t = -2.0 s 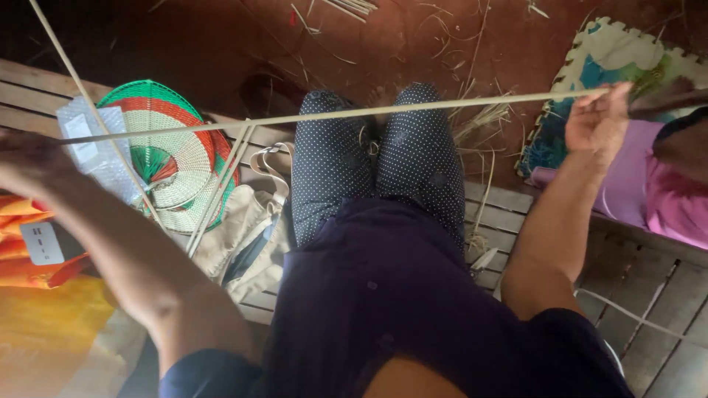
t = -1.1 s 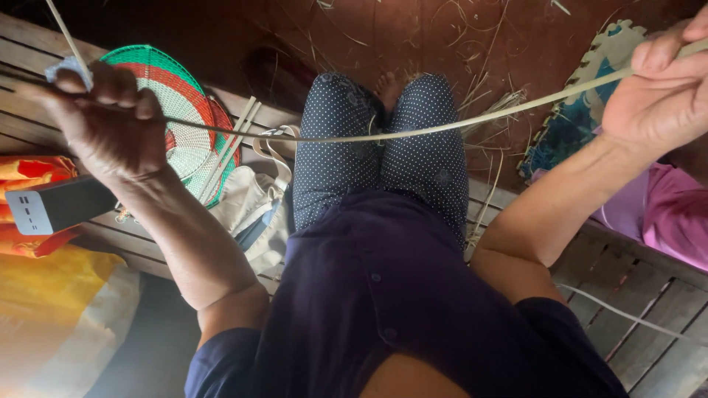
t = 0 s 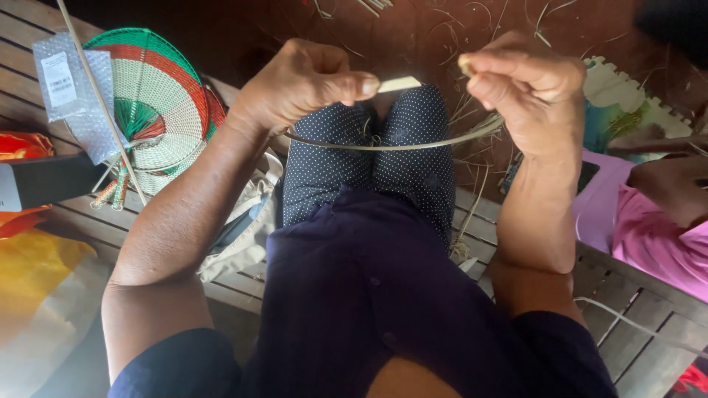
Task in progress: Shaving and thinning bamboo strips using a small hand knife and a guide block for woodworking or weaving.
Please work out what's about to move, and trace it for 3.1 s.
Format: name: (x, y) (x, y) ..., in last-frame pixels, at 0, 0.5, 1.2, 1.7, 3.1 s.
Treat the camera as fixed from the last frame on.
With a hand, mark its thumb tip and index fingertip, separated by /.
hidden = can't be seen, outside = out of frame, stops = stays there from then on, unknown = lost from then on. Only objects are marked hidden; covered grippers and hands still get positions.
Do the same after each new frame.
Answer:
long flat bamboo strip: (387, 148) (389, 148) (389, 147) (393, 132) outside
left hand: (375, 88)/(358, 98) (406, 113)/(365, 115) (416, 98)/(385, 127) (407, 134)/(394, 149) (359, 123)/(353, 123)
right hand: (470, 82)/(472, 61) (424, 121)/(420, 96) (418, 130)/(411, 105) (404, 142)/(395, 135) (369, 121)/(366, 120)

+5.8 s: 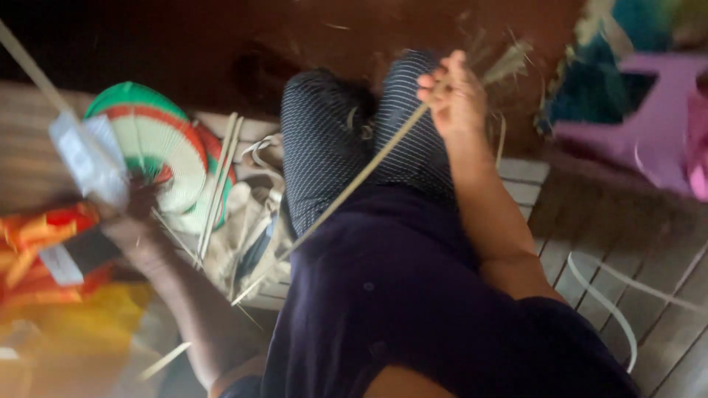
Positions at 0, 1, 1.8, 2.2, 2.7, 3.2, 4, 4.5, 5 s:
long flat bamboo strip: (301, 241) (338, 168) (259, 185) (190, 207) (216, 203) (301, 179) (300, 195) (269, 216) (241, 191)
small knife with dark handle: hidden (499, 234) (559, 127) (451, 36) (435, 122) (387, 136) (388, 153) (436, 107) (343, 163)
left hand: (125, 187)/(131, 177) (371, 133)/(374, 136) (309, 114)/(320, 114) (244, 112)/(252, 101) (269, 123)/(282, 119) (300, 180)/(311, 172) (288, 202)/(300, 203) (256, 224)/(267, 222) (243, 191)/(244, 183)
right hand: (460, 53)/(444, 61) (486, 241)/(494, 245) (541, 131)/(556, 108) (433, 27)/outside (425, 99)/(419, 100) (378, 126)/(355, 101) (387, 143)/(363, 137) (438, 92)/(429, 74) (335, 147)/(317, 124)

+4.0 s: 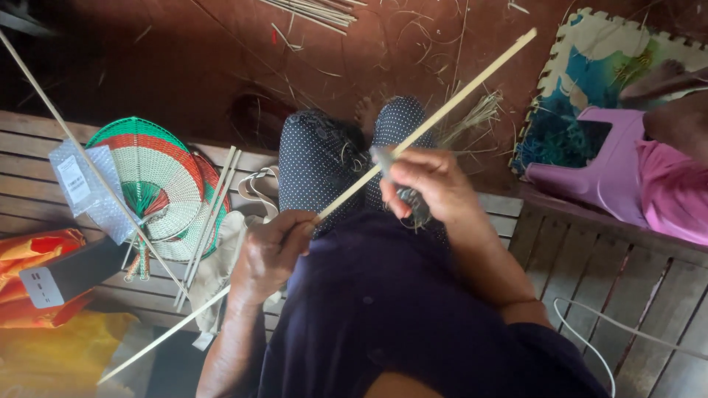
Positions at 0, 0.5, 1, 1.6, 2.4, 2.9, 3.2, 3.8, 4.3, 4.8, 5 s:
long flat bamboo strip: (319, 217) (285, 237) (261, 214) (271, 224) (255, 241) (262, 221) (271, 225) (249, 225) (256, 239) (247, 254) (226, 270)
small knife with dark handle: (397, 182) (438, 145) (359, 189) (347, 186) (421, 116) (335, 203) (351, 175) (384, 151) (359, 181) (402, 148) (383, 171)
left hand: (308, 223)/(318, 224) (273, 244)/(283, 243) (263, 214)/(264, 207) (278, 222)/(279, 217) (244, 250)/(246, 244) (244, 236)/(253, 232) (250, 245)/(259, 243) (228, 248)/(239, 230) (245, 277)/(248, 243) (254, 264)/(261, 251) (311, 199)/(320, 181)
right hand: (396, 173)/(375, 168) (439, 133)/(432, 118) (353, 175)/(336, 156) (340, 173)/(324, 165) (418, 101)/(404, 97) (326, 191)/(303, 169) (345, 164)/(337, 174) (385, 138)/(378, 127) (356, 170)/(330, 153) (400, 136)/(382, 130) (380, 156)/(362, 163)

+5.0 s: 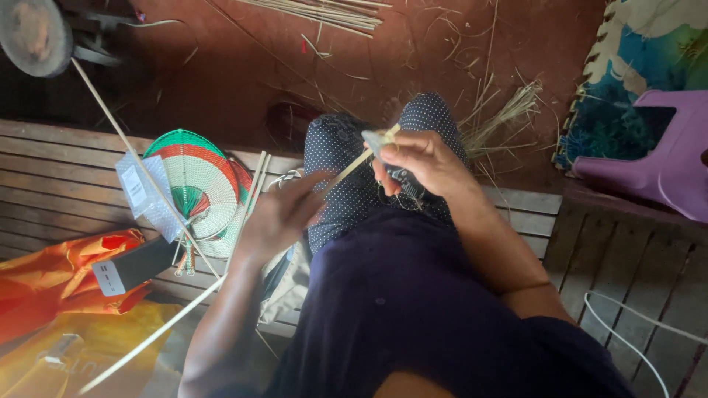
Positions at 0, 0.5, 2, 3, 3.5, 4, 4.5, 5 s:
long flat bamboo strip: (243, 261) (270, 241) (297, 234) (298, 231) (293, 216) (294, 239) stops
small knife with dark handle: (391, 166) (440, 160) (418, 180) (425, 180) (438, 161) (421, 186) (413, 181) (415, 172)
left hand: (321, 195)/(332, 178) (387, 146)/(403, 141) (412, 172)/(410, 173) (416, 174)/(408, 186) (422, 158)/(423, 153) (401, 170)/(438, 139) (405, 167)/(425, 144) (405, 156)/(411, 156)
right hand: (387, 152)/(369, 159) (437, 159)/(428, 142) (417, 180)/(434, 126) (426, 184)/(434, 139) (442, 165)/(446, 116) (419, 183)/(441, 112) (414, 180)/(429, 121) (417, 175)/(422, 129)

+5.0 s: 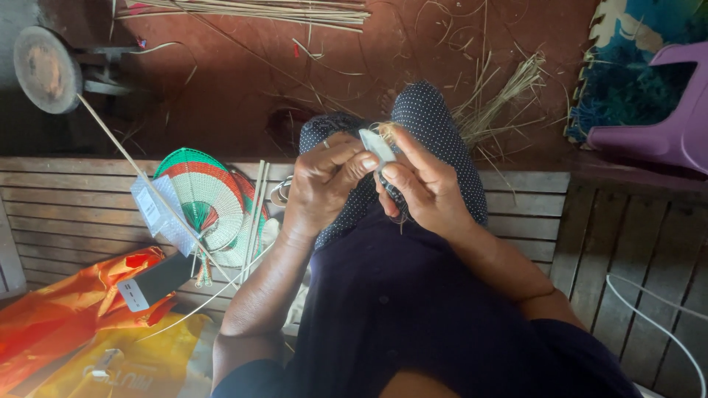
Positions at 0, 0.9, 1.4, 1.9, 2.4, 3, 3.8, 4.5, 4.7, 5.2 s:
small knife with dark handle: (387, 171) (388, 187) (391, 188) (403, 184) (414, 184) (417, 185) (424, 187) (424, 192) (425, 192) (469, 168)
left hand: (373, 157)/(381, 155) (343, 160)/(367, 133) (359, 178)/(385, 143) (388, 185)/(400, 149) (402, 188)/(408, 159) (409, 184)/(405, 176) (408, 187)/(405, 186) (409, 197)/(412, 168) (408, 196)/(411, 172) (391, 179)/(402, 154)
right hand: (390, 174)/(388, 127) (387, 188)/(405, 107) (398, 191)/(405, 122) (409, 190)/(407, 127) (427, 190)/(415, 139) (435, 190)/(414, 144) (436, 193)/(409, 154) (432, 198)/(410, 162) (436, 197)/(413, 166) (469, 163)/(459, 109)

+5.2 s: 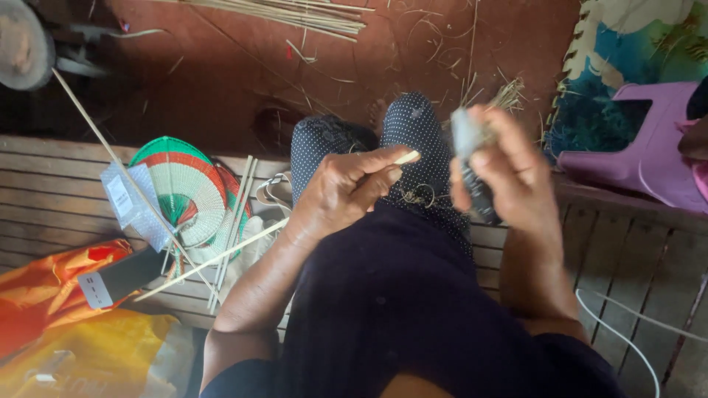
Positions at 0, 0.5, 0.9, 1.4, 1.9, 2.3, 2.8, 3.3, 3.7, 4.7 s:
long flat bamboo strip: (273, 229) (296, 233) (295, 240) (292, 243) (293, 242) (293, 238) (298, 232) (293, 227) (282, 225) (278, 227)
small knife with dark handle: (473, 166) (416, 184) (414, 180) (414, 175) (417, 171) (420, 166) (419, 170) (421, 169) (444, 171) (426, 182)
left hand: (399, 171)/(412, 147) (405, 174)/(437, 152) (405, 167)/(424, 160) (419, 167)/(412, 193) (409, 158)/(409, 169) (411, 151)/(415, 155) (411, 153)/(423, 149) (404, 156)/(411, 144) (391, 149)/(412, 131) (413, 179)/(420, 158)
right hand: (474, 161)/(467, 109) (423, 186)/(436, 117) (419, 181)/(432, 122) (417, 176)/(426, 125) (421, 171)/(420, 129) (425, 168)/(422, 124) (422, 172)/(423, 122) (424, 171)/(422, 132) (451, 173)/(452, 111) (439, 187)/(420, 148)

